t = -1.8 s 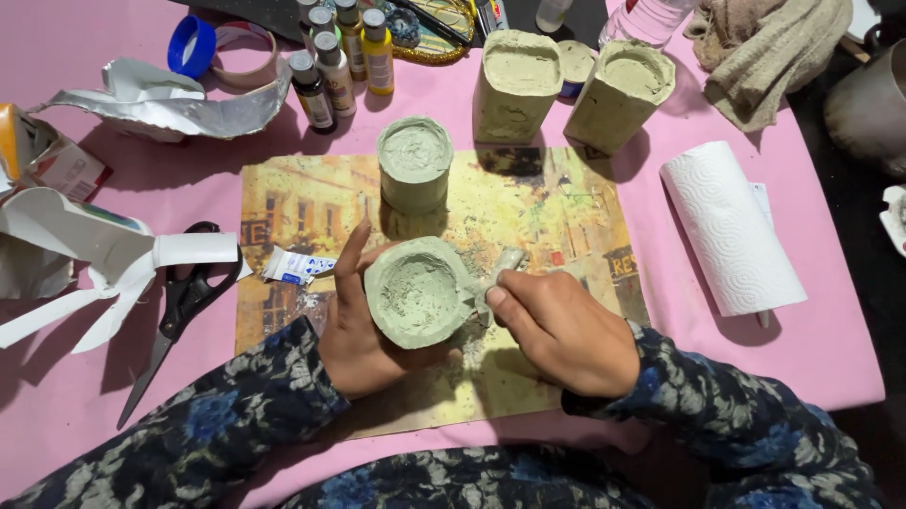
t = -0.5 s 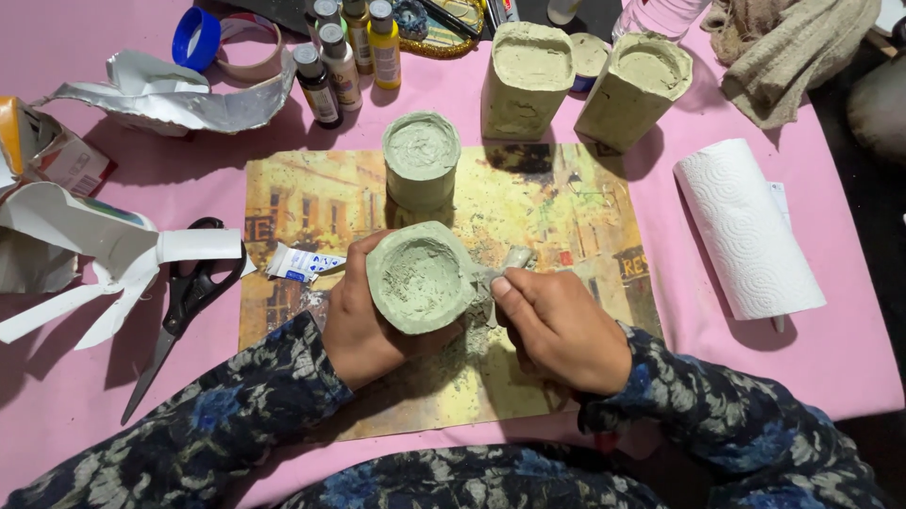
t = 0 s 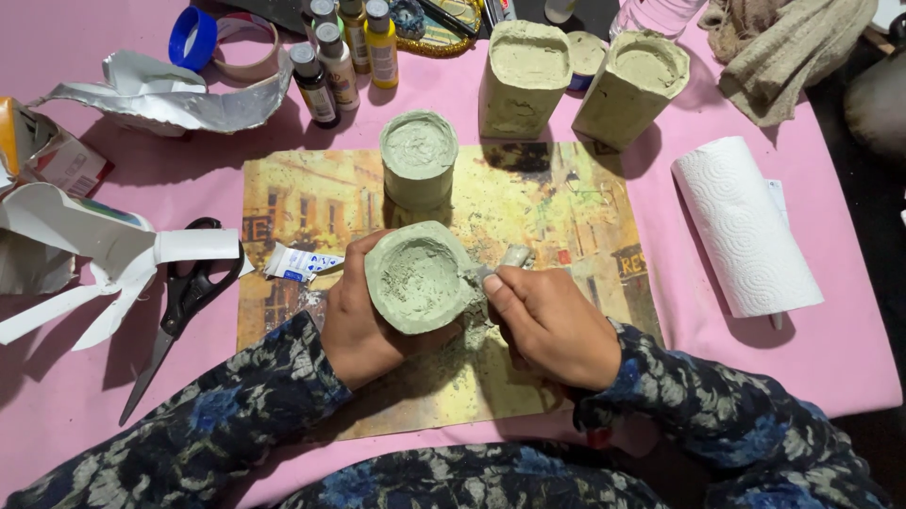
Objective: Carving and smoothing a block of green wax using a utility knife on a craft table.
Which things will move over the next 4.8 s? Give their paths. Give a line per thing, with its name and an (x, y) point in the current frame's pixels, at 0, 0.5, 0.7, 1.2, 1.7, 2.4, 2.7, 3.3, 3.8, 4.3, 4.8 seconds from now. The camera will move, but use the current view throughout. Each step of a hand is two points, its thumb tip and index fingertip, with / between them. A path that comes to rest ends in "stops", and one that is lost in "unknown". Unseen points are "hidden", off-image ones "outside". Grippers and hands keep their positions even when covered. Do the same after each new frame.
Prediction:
red utility knife: (481, 274) (478, 281) (475, 292) (476, 294) (477, 285) (473, 291) (471, 292) (467, 296) (471, 287) stops
right hand: (489, 281)/(511, 308) (483, 287)/(504, 314) (483, 299)/(504, 325) (482, 305)/(508, 332) (481, 293)/(505, 319) (478, 300)/(490, 325) (476, 302)/(488, 329) (470, 308)/(488, 335) (475, 298)/(495, 323) (474, 296)/(491, 321) (477, 306)/(494, 320)

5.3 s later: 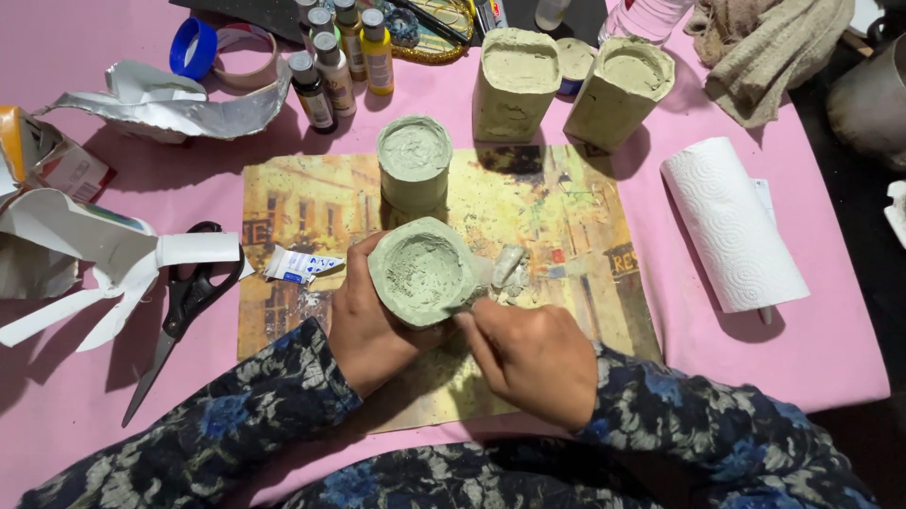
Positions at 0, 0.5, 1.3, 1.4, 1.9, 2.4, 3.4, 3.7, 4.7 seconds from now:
short square green wax block: (420, 273) (415, 274) (407, 265) (407, 265) (412, 281) (373, 275) (395, 295) (391, 296) (411, 298)
red utility knife: (459, 308) (485, 277) (511, 246) (511, 244) (512, 246) (509, 255) (563, 263) stops
scrap of translucent plastic film: hidden hidden hidden hidden hidden (381, 301) (407, 332) (403, 336) (462, 272)
left hand: (457, 317)/(383, 233) (451, 321)/(390, 228) (421, 356)/(448, 312) (430, 373)/(438, 328) (430, 332)/(437, 227) (369, 304)/(374, 214) (392, 379)/(433, 237) (395, 388)/(436, 244) (406, 351)/(418, 242)
right hand: (459, 323)/(484, 334) (486, 289)/(510, 309) (513, 248)/(530, 262) (514, 245)/(529, 250) (514, 250)/(533, 250) (497, 275)/(530, 257) (445, 333)/(419, 327) (436, 340)/(409, 331) (487, 281)/(467, 267)

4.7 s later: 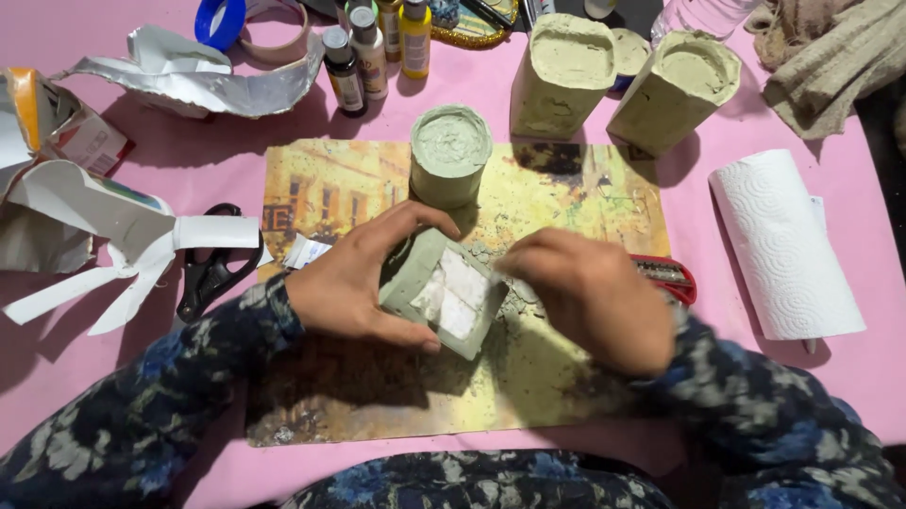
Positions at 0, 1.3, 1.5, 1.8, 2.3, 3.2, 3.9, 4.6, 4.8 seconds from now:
scrap of translucent plastic film: (501, 269) (533, 267) stops
left hand: (434, 345)/(453, 234) (458, 348)/(460, 234) (453, 343)/(459, 237) (463, 344)/(461, 236) (453, 337)/(445, 227) (429, 340)/(413, 217) (441, 366)/(418, 214) (428, 366)/(422, 216) (428, 360)/(410, 214)
right hand: (521, 279)/(501, 263) (450, 335)/(456, 317) (460, 333)/(462, 323) (466, 330)/(481, 323) (530, 265)/(533, 259) (536, 313)/(522, 295) (474, 365)/(517, 329) (493, 355)/(507, 314) (506, 338)/(507, 306)

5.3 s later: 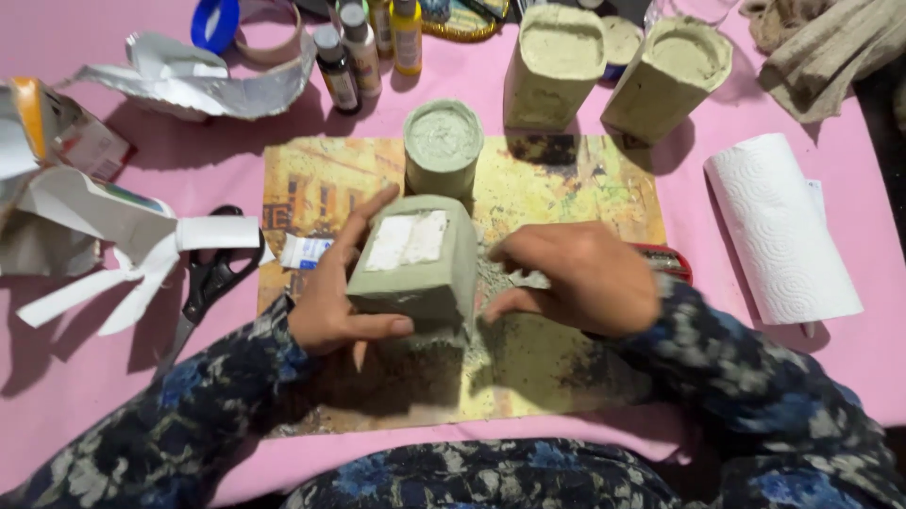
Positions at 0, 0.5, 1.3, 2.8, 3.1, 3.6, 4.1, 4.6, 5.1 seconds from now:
short square green wax block: (415, 263) (425, 293) (434, 234) (415, 246) (447, 284) (465, 276) (446, 296) (447, 299) (442, 293)
red utility knife: (658, 262) (658, 262) (658, 262) (658, 262) (658, 262) (658, 262) (658, 262) (578, 246) (563, 231)
left hand: (409, 326)/(396, 190) (412, 294)/(411, 240) (439, 242)/(391, 185) (419, 261)/(376, 187) (438, 285)/(420, 248) (433, 341)/(413, 221) (461, 372)/(438, 243) (461, 359)/(458, 275) (463, 349)/(433, 241)
right hand: (492, 318)/(502, 267) (585, 275)/(597, 237) (473, 379)/(448, 314) (470, 333)/(463, 235) (496, 365)/(482, 207) (480, 338)/(475, 231) (484, 368)/(472, 218) (568, 262)/(565, 227) (586, 259)/(575, 235)

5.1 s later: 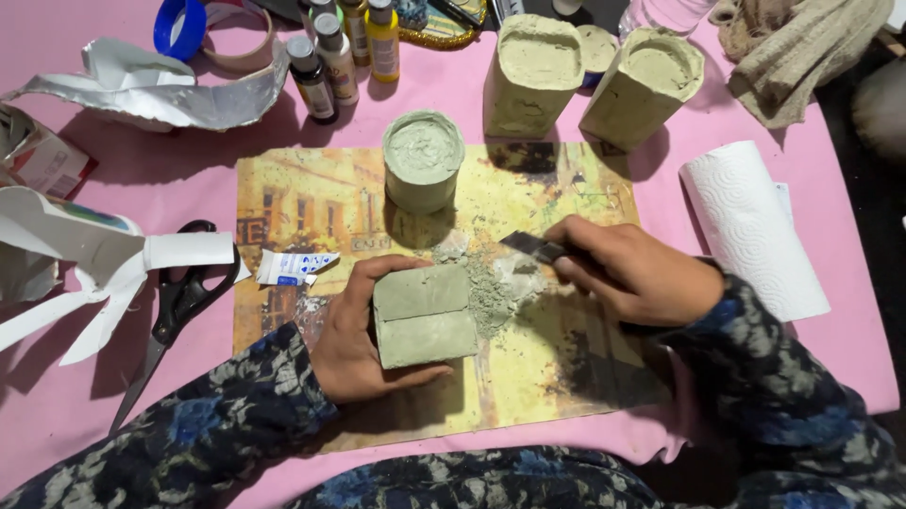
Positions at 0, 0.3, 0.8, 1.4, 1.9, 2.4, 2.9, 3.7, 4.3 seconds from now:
red utility knife: (542, 250) (477, 260) (465, 263) (467, 268) (472, 286) (467, 279) (465, 287) (473, 290) (474, 307)
right hand: (565, 277)/(553, 253) (490, 259)/(513, 278) (481, 259)/(501, 275) (483, 269)/(496, 289) (484, 286)/(513, 303) (482, 280)/(514, 301) (479, 285)/(509, 307) (488, 290)/(521, 311) (489, 300)/(525, 322)

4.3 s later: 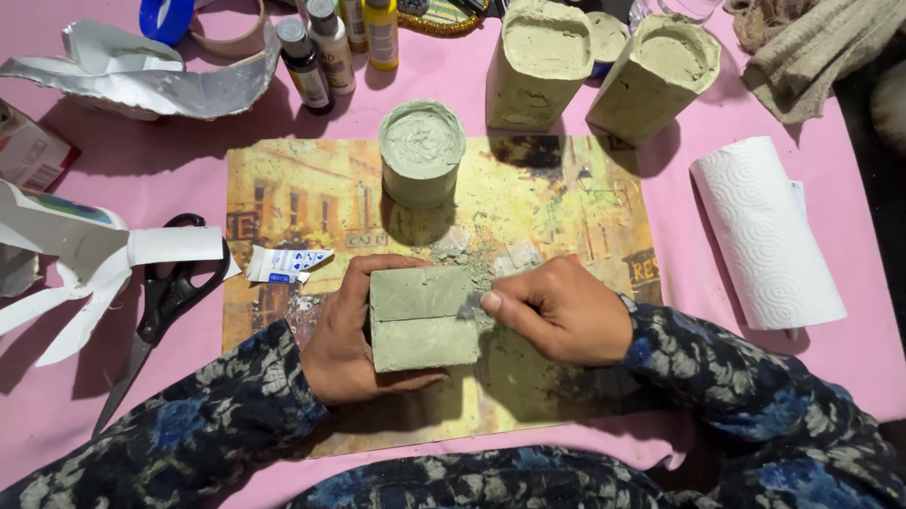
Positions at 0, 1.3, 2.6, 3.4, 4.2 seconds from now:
red utility knife: (474, 301) (469, 287) (480, 290) (478, 266) (479, 297)
right hand: (490, 294)/(526, 317) (483, 293)/(510, 319) (493, 290)/(522, 315) (491, 271)/(519, 298) (494, 297)/(517, 319)

